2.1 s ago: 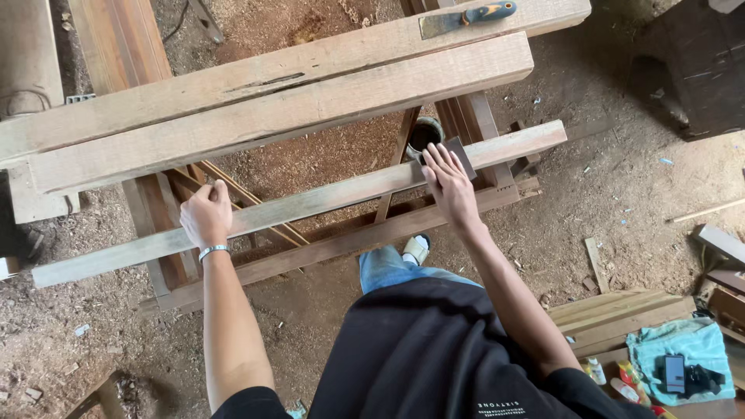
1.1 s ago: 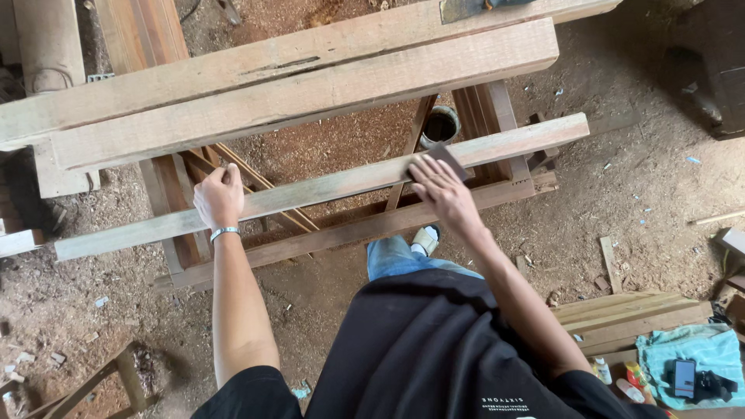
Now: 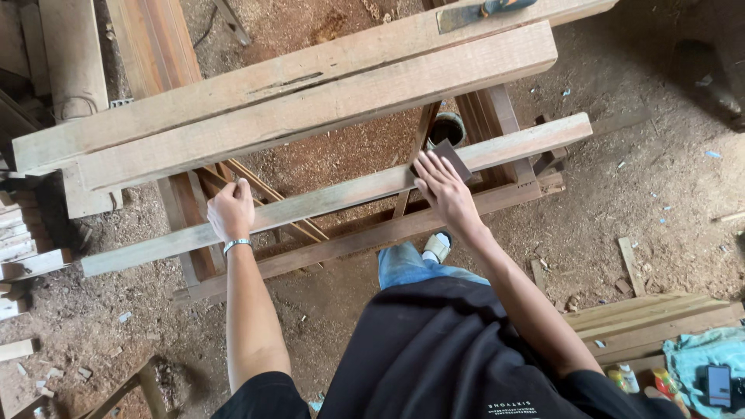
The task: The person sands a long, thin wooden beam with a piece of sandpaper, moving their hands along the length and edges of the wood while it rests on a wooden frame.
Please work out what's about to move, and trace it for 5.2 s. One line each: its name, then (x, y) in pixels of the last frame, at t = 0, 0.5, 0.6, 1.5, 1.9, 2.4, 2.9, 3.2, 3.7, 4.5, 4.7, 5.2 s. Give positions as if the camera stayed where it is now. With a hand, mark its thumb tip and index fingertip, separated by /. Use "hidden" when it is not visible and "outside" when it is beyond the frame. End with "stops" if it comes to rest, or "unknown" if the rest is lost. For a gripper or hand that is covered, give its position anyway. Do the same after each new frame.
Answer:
dark brown sandpaper piece: (443, 164) (444, 168) (452, 173) (440, 171) (464, 164) (463, 173) (440, 177) (447, 158) (421, 164) (411, 168) (457, 156) (471, 162)
right hand: (419, 182)/(419, 162) (419, 183)/(420, 162) (426, 190)/(425, 169) (413, 186)/(413, 167) (438, 171)/(436, 155) (441, 183)/(440, 166) (419, 193)/(419, 173) (420, 165)/(423, 147) (394, 176)/(397, 156) (392, 195)/(390, 172) (432, 176)/(430, 155) (447, 181)/(444, 160)

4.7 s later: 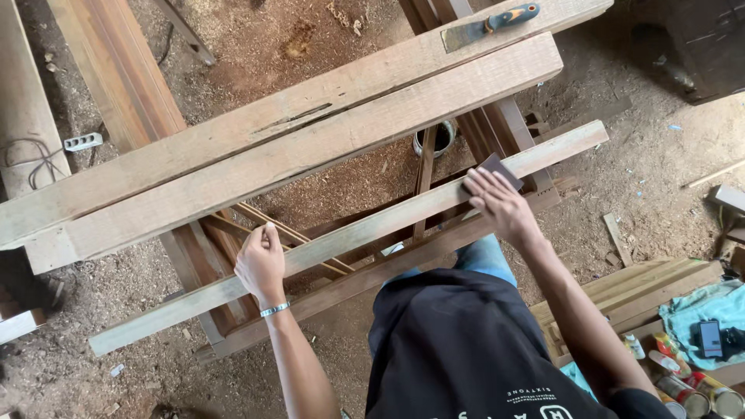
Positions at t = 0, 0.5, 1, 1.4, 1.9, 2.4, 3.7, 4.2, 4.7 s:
dark brown sandpaper piece: (495, 177) (509, 181) (515, 187) (523, 183) (544, 175) (543, 181) (538, 175) (545, 187) (543, 168)
left hand: (270, 224)/(269, 230) (272, 222)/(273, 228) (272, 227)/(274, 235) (273, 233)/(273, 238) stops
right hand: (471, 199)/(465, 177) (485, 202)/(479, 181) (495, 199)/(491, 180) (500, 189)/(499, 170) (520, 180)/(520, 161) (521, 187)/(520, 169) (513, 175)/(517, 159) (523, 177)/(523, 160) (521, 166)/(522, 150)

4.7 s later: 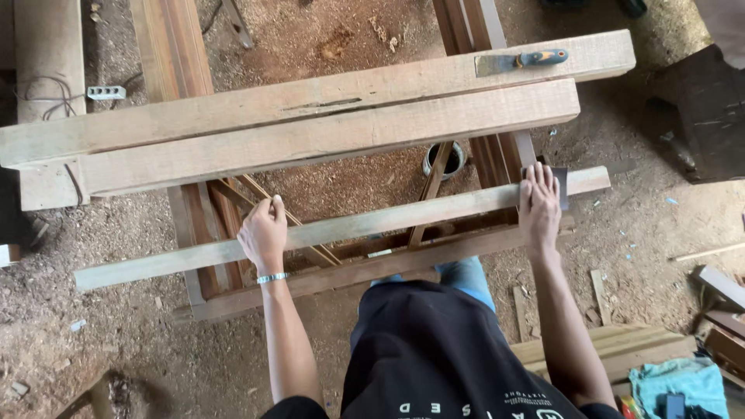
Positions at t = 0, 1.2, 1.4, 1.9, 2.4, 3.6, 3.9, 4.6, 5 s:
dark brown sandpaper piece: (548, 189) (448, 205) (477, 208) (456, 210) (467, 198) (483, 198) (478, 184) (496, 200) (530, 197)
right hand: (528, 183)/(531, 169) (426, 223)/(427, 199) (451, 221)/(452, 198) (432, 230)/(431, 207) (440, 210)/(443, 188) (460, 206)/(461, 188) (453, 197)/(454, 178) (471, 211)/(475, 191) (511, 204)/(513, 185)

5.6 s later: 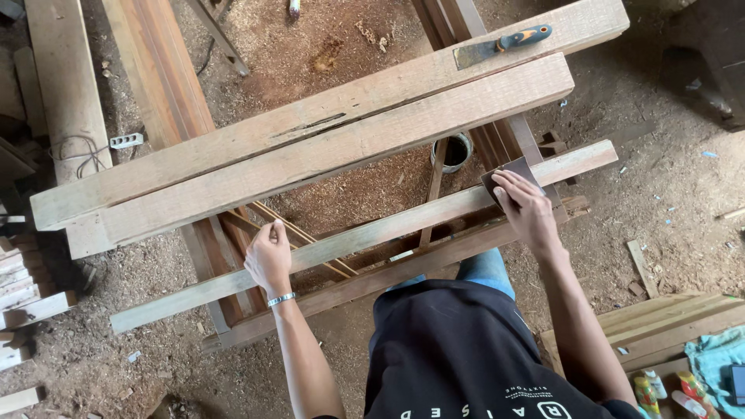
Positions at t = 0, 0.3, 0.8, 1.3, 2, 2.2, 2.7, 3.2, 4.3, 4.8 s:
dark brown sandpaper piece: (511, 179) (500, 181) (536, 189) (540, 188) (544, 189) (536, 196) (511, 203) (520, 180) (578, 154) (579, 146)
left hand: (278, 222)/(278, 227) (278, 222)/(279, 230) (279, 222)/(278, 229) (279, 224)/(288, 232) (280, 221)/(286, 237) (280, 223)/(286, 241) (276, 223)/(280, 236) stops
right hand: (498, 191)/(494, 175) (490, 189)/(488, 167) (516, 198)/(523, 172) (517, 204)/(524, 179) (517, 210)/(528, 173) (516, 216)/(523, 181) (500, 223)/(498, 191) (501, 200)/(503, 169) (556, 160)/(560, 138) (563, 150)/(566, 127)

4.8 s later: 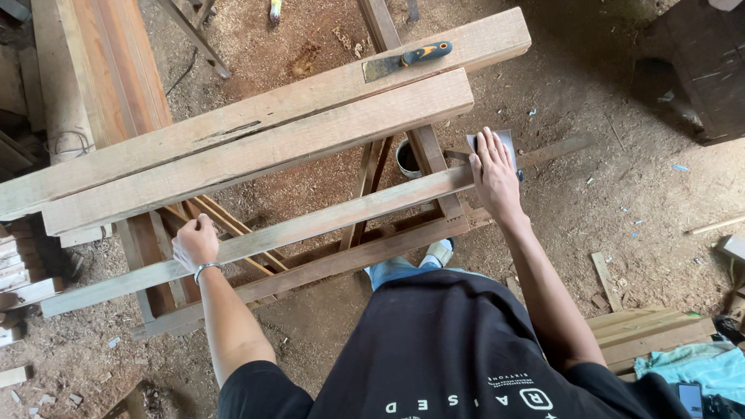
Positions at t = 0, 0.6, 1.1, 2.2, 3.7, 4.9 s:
dark brown sandpaper piece: (494, 152) (498, 162) (497, 176) (500, 175) (534, 192) (508, 179)
right hand: (476, 156)/(484, 133) (483, 167)/(494, 143) (475, 179)/(484, 156) (482, 183)/(484, 161) (547, 183)/(533, 196) (495, 191)/(500, 170)

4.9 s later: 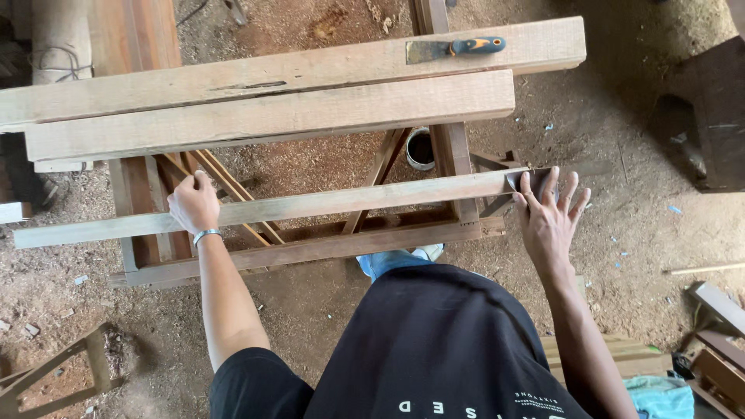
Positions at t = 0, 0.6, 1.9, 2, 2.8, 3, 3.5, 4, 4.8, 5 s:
dark brown sandpaper piece: (532, 184) (530, 176) (438, 173) (437, 171) (445, 190) (456, 187) (459, 188) (414, 169) (484, 182) (424, 191)
left hand: (195, 170)/(208, 185) (196, 175)/(210, 189) (413, 187)/(407, 160) (441, 188)/(436, 156) (463, 204)/(449, 168) (473, 201)/(461, 168) (474, 195)/(463, 168) (435, 173)/(419, 153) (484, 199)/(493, 174) (427, 210)/(436, 187)
right hand: (516, 194)/(525, 173) (516, 190)/(528, 166) (442, 207)/(438, 185) (460, 196)/(453, 177) (523, 156)/(523, 149) (514, 161)/(498, 162) (506, 159)/(495, 160) (516, 142)/(498, 148) (529, 143)/(501, 157) (524, 149)/(501, 164)

